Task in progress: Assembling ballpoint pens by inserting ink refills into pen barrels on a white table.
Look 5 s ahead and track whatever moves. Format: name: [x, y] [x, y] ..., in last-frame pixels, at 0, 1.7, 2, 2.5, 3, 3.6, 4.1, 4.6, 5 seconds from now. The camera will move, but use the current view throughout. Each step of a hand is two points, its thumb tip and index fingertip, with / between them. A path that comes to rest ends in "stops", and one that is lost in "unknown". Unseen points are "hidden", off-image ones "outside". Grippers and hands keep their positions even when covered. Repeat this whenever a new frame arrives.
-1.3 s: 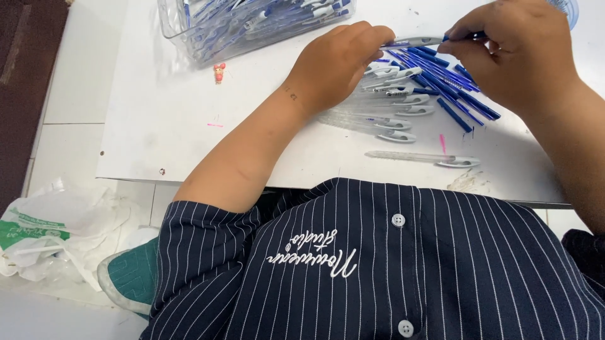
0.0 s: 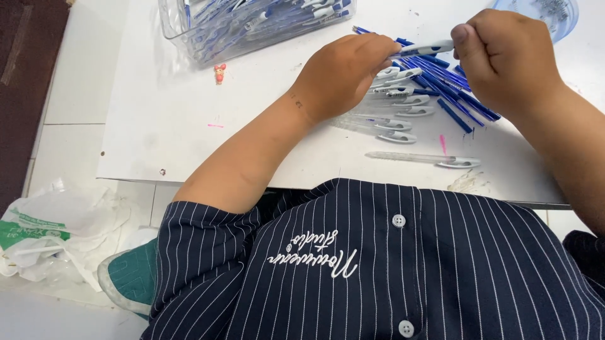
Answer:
clear pen barrel with white clip: hidden [361, 66] [364, 70] [387, 63] [389, 61] [384, 42] [381, 46] stops
left hand: [383, 63]/[396, 51] [355, 70]/[346, 71] [359, 75]/[356, 69] [379, 66]/[390, 58] [381, 66]/[391, 57] [379, 53]/[380, 42] [373, 56]/[372, 48] stops
right hand: [462, 28]/[465, 53] [511, 10]/outside [513, 6]/outside [433, 60]/[432, 53] [430, 59]/[430, 57] [437, 69]/[445, 66] [444, 68]/[447, 66] [456, 44]/[458, 42] [456, 48]/[457, 47]

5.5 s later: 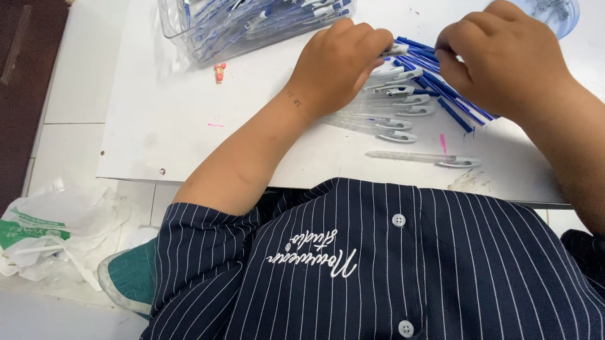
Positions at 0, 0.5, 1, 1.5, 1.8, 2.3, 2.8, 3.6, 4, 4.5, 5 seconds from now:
clear pen barrel with white clip: [388, 51] [381, 25] [382, 38] [380, 35] [381, 36] [382, 41] [394, 52] [397, 38] [405, 44] [404, 49] [415, 51]
thin blue ink refill: [423, 50] [409, 11] hidden hidden hidden hidden hidden hidden hidden hidden hidden
dark blue pen plunger: [416, 44] [416, 44] [424, 47] [432, 24] [425, 34] [430, 33] [425, 50] [445, 30] hidden hidden hidden
left hand: [376, 59]/[380, 52] [377, 40]/[382, 18] [375, 51]/[385, 31] [379, 48]/[383, 27] [380, 49]/[384, 26] [380, 53]/[384, 31] [386, 60]/[393, 41] [382, 52]/[385, 41] [387, 55]/[385, 48] [383, 61]/[393, 43] [396, 65]/[399, 51]
right hand: [444, 48]/[448, 50] [493, 1]/[526, 31] [434, 51]/[437, 45] [447, 31]/[452, 26] [444, 30]/[447, 29] [446, 28]/[448, 28] [426, 51]/[428, 50] [464, 23]/[462, 23] [459, 31]/[457, 46] [450, 38]/[459, 44] [470, 27]/[469, 57]

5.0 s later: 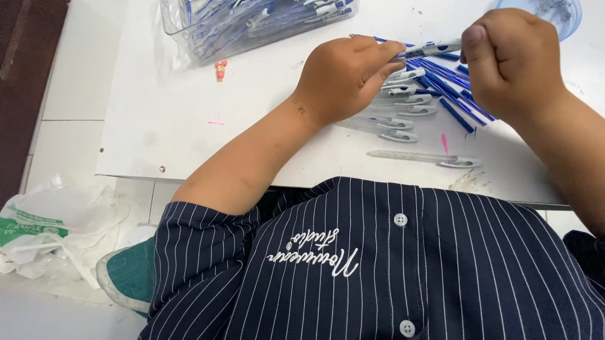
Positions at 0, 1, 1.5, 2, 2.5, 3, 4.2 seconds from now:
clear pen barrel with white clip: hidden [368, 73] [368, 73] [376, 73] [387, 67] [385, 67] [384, 63]
left hand: [399, 66]/[403, 52] [313, 7]/[311, 8] [378, 83]/[369, 67] [370, 79]/[364, 74] [372, 67]/[366, 69] stops
right hand: [474, 29]/[472, 58] outside/[514, 6] unknown

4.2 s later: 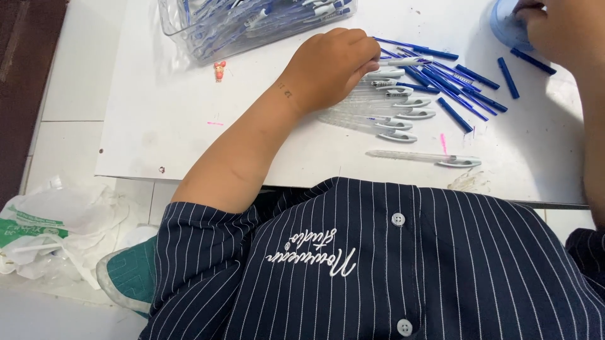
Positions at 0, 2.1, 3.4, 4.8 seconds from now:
clear pen barrel with white clip: [388, 62] [393, 65] [396, 53] [384, 54]
left hand: [373, 63]/[366, 65] [374, 63]/[368, 68] [371, 57]/[371, 59] [386, 63]/[368, 50]
right hand: [524, 11]/[515, 7] [513, 8]/outside [464, 42]/[452, 41] [448, 65]/[452, 62]

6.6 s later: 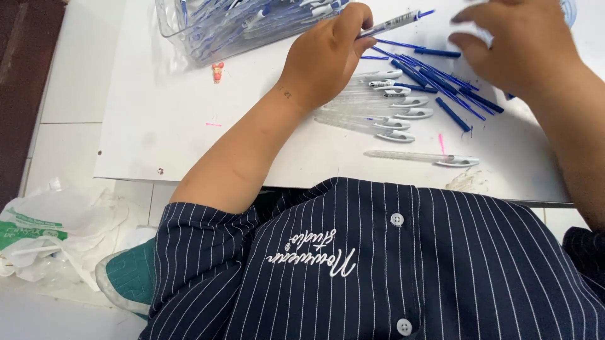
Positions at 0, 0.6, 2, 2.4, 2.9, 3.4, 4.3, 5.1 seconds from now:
clear pen barrel with white clip: [380, 27] [384, 24] [402, 48] [404, 50] hidden hidden hidden hidden
clear pen barrel with white clip: [365, 77] [365, 77] [365, 77] [365, 77] [365, 77] [365, 77] [377, 66] [378, 54]
dark blue pen plunger: [437, 53] [449, 16] [442, 41] hidden hidden hidden hidden hidden
left hand: [370, 40]/[361, 31] [367, 36]/[370, 28] [389, 55]/[389, 48] [388, 53]/[386, 54] [339, 6]/[348, 9] [354, 39]/[358, 42] [368, 69]/[359, 71] [370, 62]/[370, 53]
right hand: [452, 41]/[453, 29] [473, 20]/[469, 21] [456, 29]/[456, 45] [451, 21]/[454, 68] outside/[491, 18] [487, 3]/[489, 11] [480, 32]/[485, 21] [455, 87]/[456, 83]

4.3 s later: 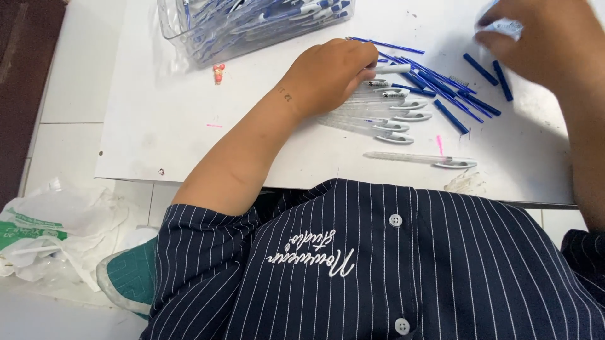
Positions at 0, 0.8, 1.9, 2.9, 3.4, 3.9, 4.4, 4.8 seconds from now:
clear pen barrel with white clip: [380, 70] [381, 58] [404, 67] [380, 33] [380, 53] [370, 19] [388, 40] [393, 52]
thin blue ink refill: hidden hidden hidden [441, 30] [434, 43] hidden hidden hidden
dark blue pen plunger: [480, 69] [480, 69] [480, 69] [480, 69] [480, 69] [472, 62] [462, 36] [447, 46]
left hand: [370, 71]/[360, 73] [372, 64]/[371, 55] [386, 77]/[390, 70] [368, 43]/[365, 37] [372, 62]/[379, 51] [363, 36]/[364, 23] [374, 56]/[384, 38] [378, 65]/[391, 49]
right hand: [481, 35]/[486, 24] [456, 90]/[457, 86] [435, 69]/[437, 45] [480, 35]/[473, 35] [456, 45]/[461, 13] [481, 63]/[476, 62] [466, 38]/[463, 35] [449, 46]/[453, 45]

